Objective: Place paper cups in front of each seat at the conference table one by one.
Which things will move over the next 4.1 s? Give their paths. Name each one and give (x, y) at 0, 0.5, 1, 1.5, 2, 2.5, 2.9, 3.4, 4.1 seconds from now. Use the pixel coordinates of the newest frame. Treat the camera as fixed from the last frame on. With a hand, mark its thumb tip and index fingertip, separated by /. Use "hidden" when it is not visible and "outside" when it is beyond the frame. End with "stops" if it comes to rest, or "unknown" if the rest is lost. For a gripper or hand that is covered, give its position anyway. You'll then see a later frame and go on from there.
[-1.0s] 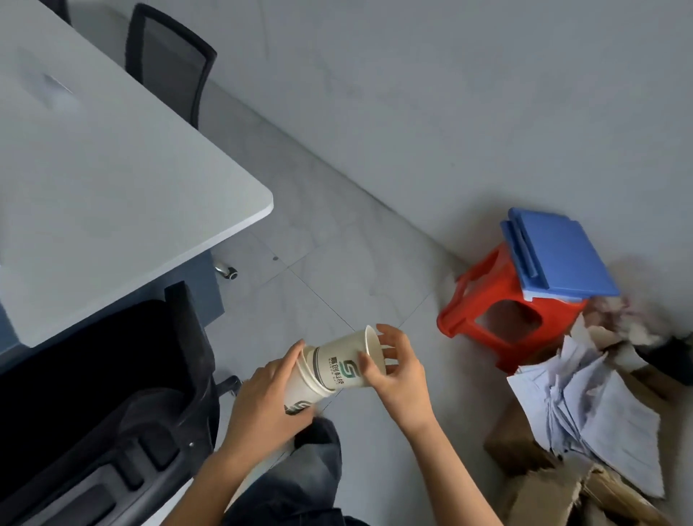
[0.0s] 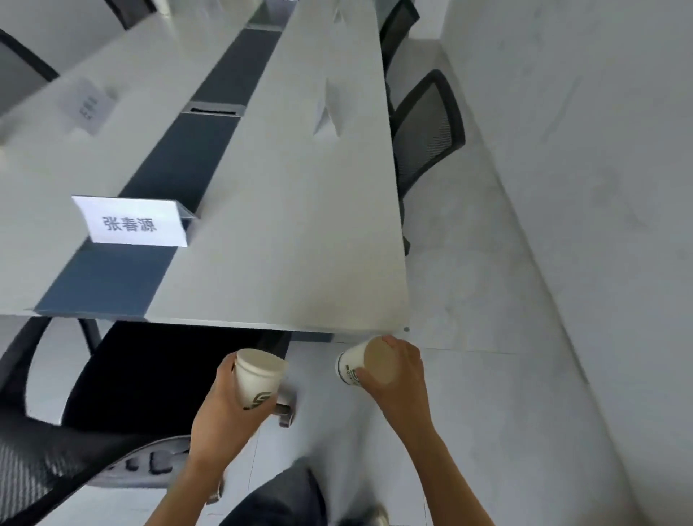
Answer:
white paper cup with logo: (365, 362) (237, 272) (226, 272) stops
white paper cup with logo: (261, 363) (161, 313) (217, 280) (481, 305) (542, 306) (516, 201) (499, 180) (518, 119) (478, 81)
white paper cup with logo: (257, 385) (161, 331) (216, 297) (472, 316) (534, 309) (502, 199) (487, 176) (493, 133) (431, 56)
left hand: (273, 398)/(240, 354) (184, 333)/(134, 310) (237, 302)/(200, 267) (490, 330)/(476, 284) (550, 324)/(542, 286) (511, 208)/(510, 183) (494, 188)/(491, 159) (504, 140)/(484, 120) (440, 59)/(421, 48)
right hand: (356, 370)/(377, 335) (222, 276)/(233, 241) (234, 260)/(252, 233) (469, 296)/(471, 279) (541, 294)/(542, 286) (521, 184)/(524, 180) (503, 163)/(503, 161) (526, 108)/(525, 106) (480, 76)/(479, 68)

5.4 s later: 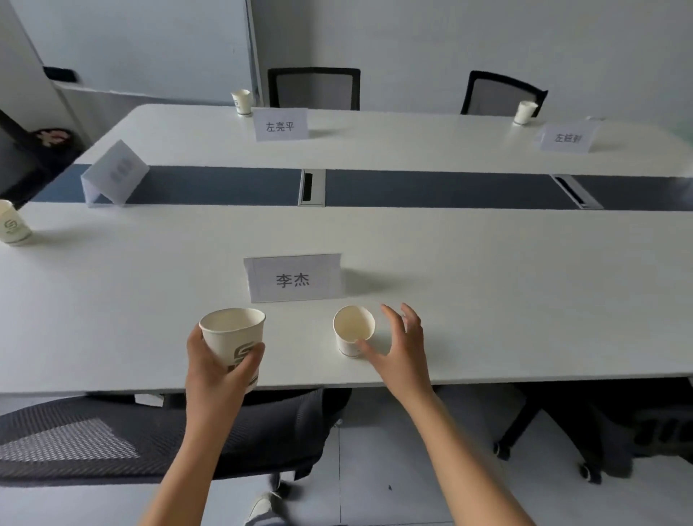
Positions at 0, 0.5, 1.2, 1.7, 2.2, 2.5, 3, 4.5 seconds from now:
white paper cup with logo: (234, 342) (536, 430) outside outside outside outside outside outside
left hand: (261, 344)/(223, 315) (541, 463)/(533, 388) outside/(679, 509) outside outside outside outside outside
right hand: (356, 340)/(380, 303) (535, 445)/(555, 406) outside outside outside outside outside outside

